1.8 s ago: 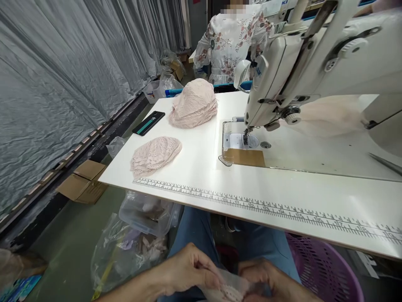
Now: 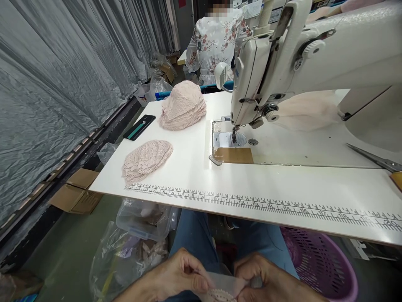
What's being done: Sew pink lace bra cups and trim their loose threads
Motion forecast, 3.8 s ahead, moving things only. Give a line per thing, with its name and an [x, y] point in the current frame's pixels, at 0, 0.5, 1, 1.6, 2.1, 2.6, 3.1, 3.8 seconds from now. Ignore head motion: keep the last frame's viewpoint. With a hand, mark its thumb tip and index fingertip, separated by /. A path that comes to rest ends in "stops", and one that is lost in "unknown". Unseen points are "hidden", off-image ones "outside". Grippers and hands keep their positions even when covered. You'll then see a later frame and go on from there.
pink lace bra cup with mesh lining: [221, 289] [226, 294] [222, 292] [228, 294] [229, 292] [222, 290] [219, 290] [226, 292]
left hand: [212, 290]/[215, 288] [225, 295]/[224, 289] [217, 290]/[216, 287] outside/[218, 294] [217, 292]/[219, 287] [216, 288]/[219, 285] [216, 288]/[221, 285] outside/[227, 296]

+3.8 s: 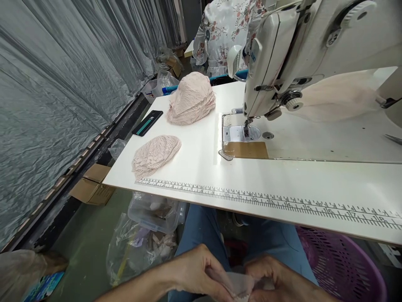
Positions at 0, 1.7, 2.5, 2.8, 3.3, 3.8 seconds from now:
pink lace bra cup with mesh lining: [237, 289] [235, 287] [215, 244] [232, 260] [225, 274] [231, 275]
left hand: outside/[239, 293] [228, 280]/[233, 282] [208, 233]/[205, 216] [226, 273]/[223, 257] [221, 263]/[223, 273] [228, 273]/[229, 275]
right hand: outside [250, 285]/[259, 293] [222, 246]/[216, 249] unknown

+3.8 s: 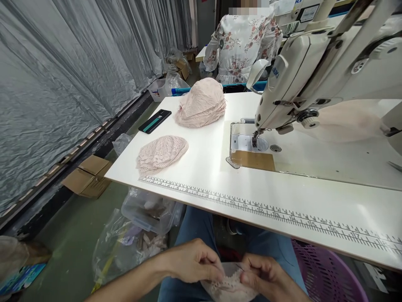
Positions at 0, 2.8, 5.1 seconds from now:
left hand: [228, 281]/[227, 284] [208, 292]/[218, 287] [214, 290]/[200, 281]

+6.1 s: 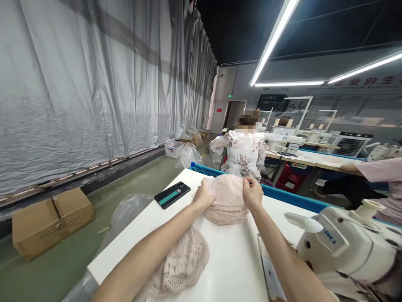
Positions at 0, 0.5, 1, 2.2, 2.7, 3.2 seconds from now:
pink lace piece: [183, 258] [183, 258] [171, 249] [171, 250] [125, 208] outside
right hand: [243, 174]/[245, 173] [220, 221]/[219, 220] [208, 257]/[206, 257] [202, 250]/[199, 244] unknown

